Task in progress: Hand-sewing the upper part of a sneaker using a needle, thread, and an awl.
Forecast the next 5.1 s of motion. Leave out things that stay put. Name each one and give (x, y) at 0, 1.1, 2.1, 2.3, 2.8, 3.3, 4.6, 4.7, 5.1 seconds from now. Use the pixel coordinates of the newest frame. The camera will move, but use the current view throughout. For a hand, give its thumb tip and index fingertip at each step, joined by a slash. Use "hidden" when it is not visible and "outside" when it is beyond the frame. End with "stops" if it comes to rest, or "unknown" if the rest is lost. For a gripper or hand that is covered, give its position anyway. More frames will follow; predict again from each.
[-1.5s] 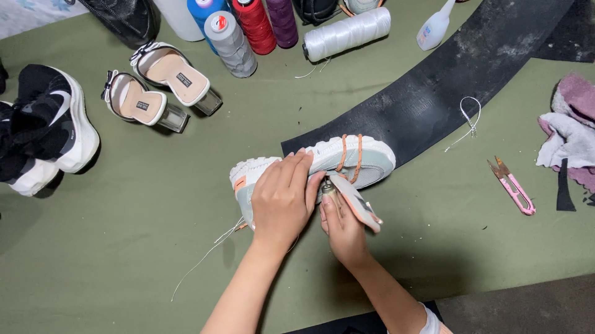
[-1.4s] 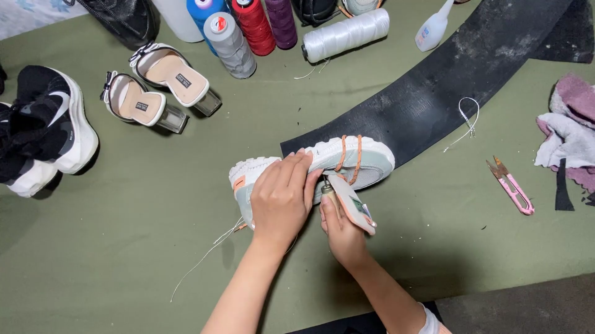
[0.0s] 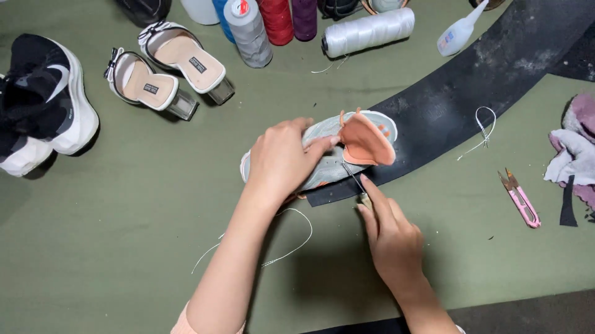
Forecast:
grey and white sneaker with orange laces: (321, 156) (327, 169) (339, 204) (343, 210) (342, 210) (348, 218) (344, 220) (343, 221) (343, 226)
awl with wooden handle: (363, 195) (460, 216) (512, 207) stops
white sewing thread: (302, 237) (302, 237) (302, 237) (302, 237) (302, 237) (379, 218) (398, 254) (392, 259) (401, 270)
left hand: (332, 137)/(314, 128) (299, 182)/(298, 155) (345, 252)/(332, 214) (308, 200)/(305, 182) (314, 189)/(313, 194) (325, 183)/(322, 194) (317, 178)/(315, 194) (313, 180)/(314, 194) (317, 197)/(312, 187)
right hand: (367, 203)/(366, 180) (447, 234)/(438, 217) (375, 211)/(370, 197) (371, 215)/(368, 197) (389, 210)/(386, 209) (374, 224)/(381, 232) (431, 294)/(406, 287) (424, 313)/(387, 287) (426, 288)/(398, 284)

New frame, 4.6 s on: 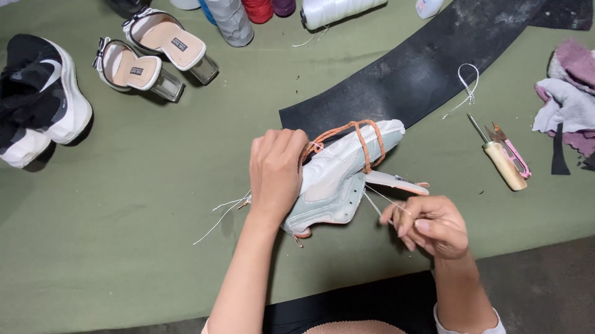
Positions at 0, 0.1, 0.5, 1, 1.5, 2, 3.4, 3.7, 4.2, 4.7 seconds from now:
grey and white sneaker with orange laces: (330, 181) (329, 182) (328, 185) (328, 185) (328, 185) (334, 155) (329, 185) (332, 198) (326, 178) (328, 151)
awl with wooden handle: (498, 158) (498, 158) (498, 158) (498, 158) (498, 158) (498, 158) (498, 158) (493, 150) (494, 155) (455, 227)
white sewing thread: (381, 202) (377, 211) (387, 223) (386, 224) (386, 227) (368, 181) (417, 205) stops
left hand: (300, 141)/(300, 156) (297, 143)/(299, 156) (299, 156)/(295, 147) (191, 274)/(194, 256) (308, 202)/(340, 169) (297, 157)/(302, 169) (293, 198)/(307, 186) (304, 212)/(317, 198) (288, 198)/(311, 162) (276, 159)/(309, 134)
right hand: (416, 239)/(394, 238) (411, 259)/(377, 243) (418, 244)/(391, 244) (411, 253)/(390, 251) (415, 251)/(392, 246) (398, 221)/(374, 218) (476, 180)/(491, 155) (481, 165)/(498, 144) (489, 162)/(498, 146) (444, 228)/(427, 206)

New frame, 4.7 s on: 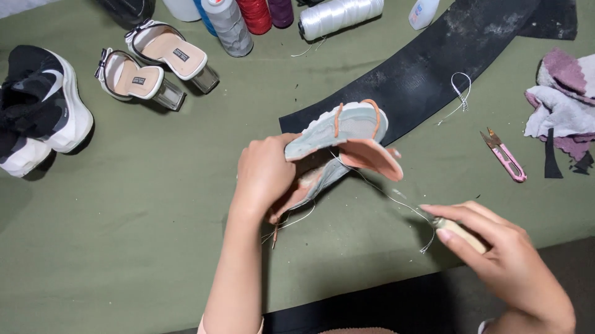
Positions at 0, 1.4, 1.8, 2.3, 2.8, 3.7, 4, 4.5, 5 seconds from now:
grey and white sneaker with orange laces: (325, 158) (327, 163) (333, 189) (332, 192) (327, 166) (319, 149) stops
awl with wooden handle: (451, 229) (342, 173) hidden hidden hidden (325, 137) (322, 145) (318, 139) (321, 147)
left hand: (275, 166)/(307, 141) (307, 162)/(316, 152) (312, 191)/(325, 181) (311, 194)/(326, 182) (314, 181)/(316, 150) (288, 137)/(309, 135) (299, 132)/(310, 130) (304, 129)/(302, 133) (304, 133)/(300, 136)
right hand: (441, 231)/(423, 210) (346, 188)/(341, 168) (356, 228)/(359, 209) (358, 231)/(355, 213) (345, 192)/(343, 175) (339, 164)/(331, 157) (336, 158)/(329, 150) stops

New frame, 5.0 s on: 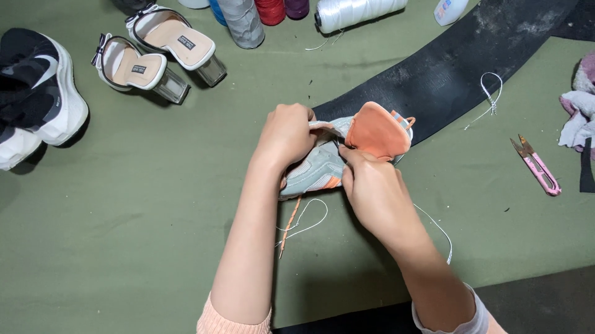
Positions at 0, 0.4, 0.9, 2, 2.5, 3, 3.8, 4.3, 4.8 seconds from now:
left hand: (318, 135)/(312, 139) (314, 140)/(310, 141) (314, 138)/(311, 141) (313, 143)/(315, 132) (313, 139)/(314, 130) (314, 140)/(313, 129) (315, 144)/(311, 130) (306, 137)/(306, 132) (302, 137)/(305, 133)
right hand: (352, 169)/(342, 157) (351, 169)/(341, 157) (351, 168)/(343, 158) (348, 163)/(340, 154) (344, 165)/(339, 154) (348, 158)/(342, 150) (348, 150)/(339, 145) (353, 151)/(343, 148) (352, 153)/(344, 149)

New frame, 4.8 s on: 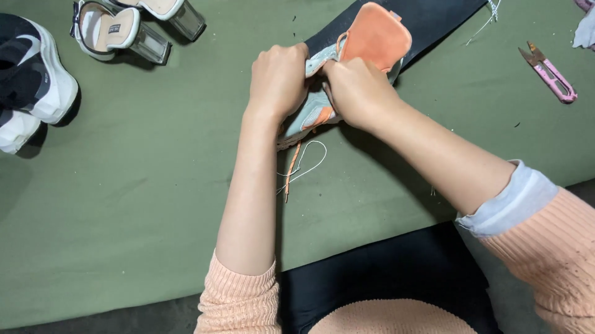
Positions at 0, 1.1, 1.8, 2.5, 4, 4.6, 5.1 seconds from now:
grey and white sneaker with orange laces: (323, 90) (334, 102) (341, 116) (336, 136) (337, 94) (327, 92) (326, 92)
white sewing thread: (313, 163) (313, 163) (319, 119) (331, 99) (421, 184) stops
left hand: (291, 79)/(294, 73) (348, 121)/(320, 88) (315, 110)/(317, 109) (330, 77)/(322, 87) (323, 123)/(312, 87) (288, 95)/(296, 84) (279, 92)/(294, 92)
right hand: (344, 87)/(336, 85) (365, 161)/(363, 140) (369, 153)/(363, 137) (365, 148)/(357, 140) (356, 129)/(351, 122) (335, 105)/(345, 92) (335, 95)/(354, 94)

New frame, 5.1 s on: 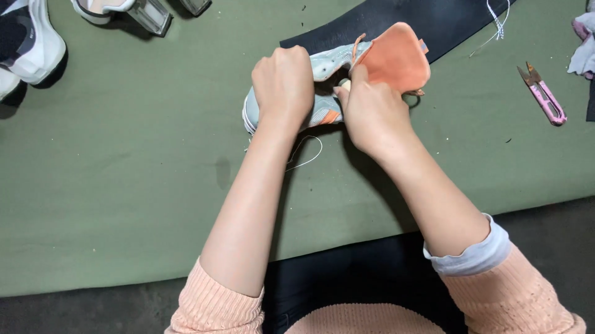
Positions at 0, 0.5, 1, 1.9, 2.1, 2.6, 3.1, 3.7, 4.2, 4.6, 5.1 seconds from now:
awl with wooden handle: (345, 85) (352, 93) (360, 100) (364, 106) (379, 114) (377, 95) (375, 100) (376, 96) (380, 99) (386, 100) (403, 102)
left hand: (282, 79)/(297, 81) (283, 77)/(297, 79) (283, 77)/(296, 80) (289, 82)/(304, 81) (288, 77)/(301, 75) (285, 89)/(304, 79) (286, 94)/(304, 76) (290, 93)/(302, 77) (338, 70)/(326, 69) (338, 59)/(328, 76) (328, 58)/(319, 80)
right hand: (340, 88)/(358, 90) (342, 102)/(358, 97) (370, 119)/(366, 97) (364, 111)/(377, 109) (375, 120)/(394, 118) (378, 97)/(402, 106) (372, 106)/(393, 107) (378, 96)/(412, 113) (384, 100)/(408, 117) (392, 99)/(399, 108) (410, 102)/(412, 116)

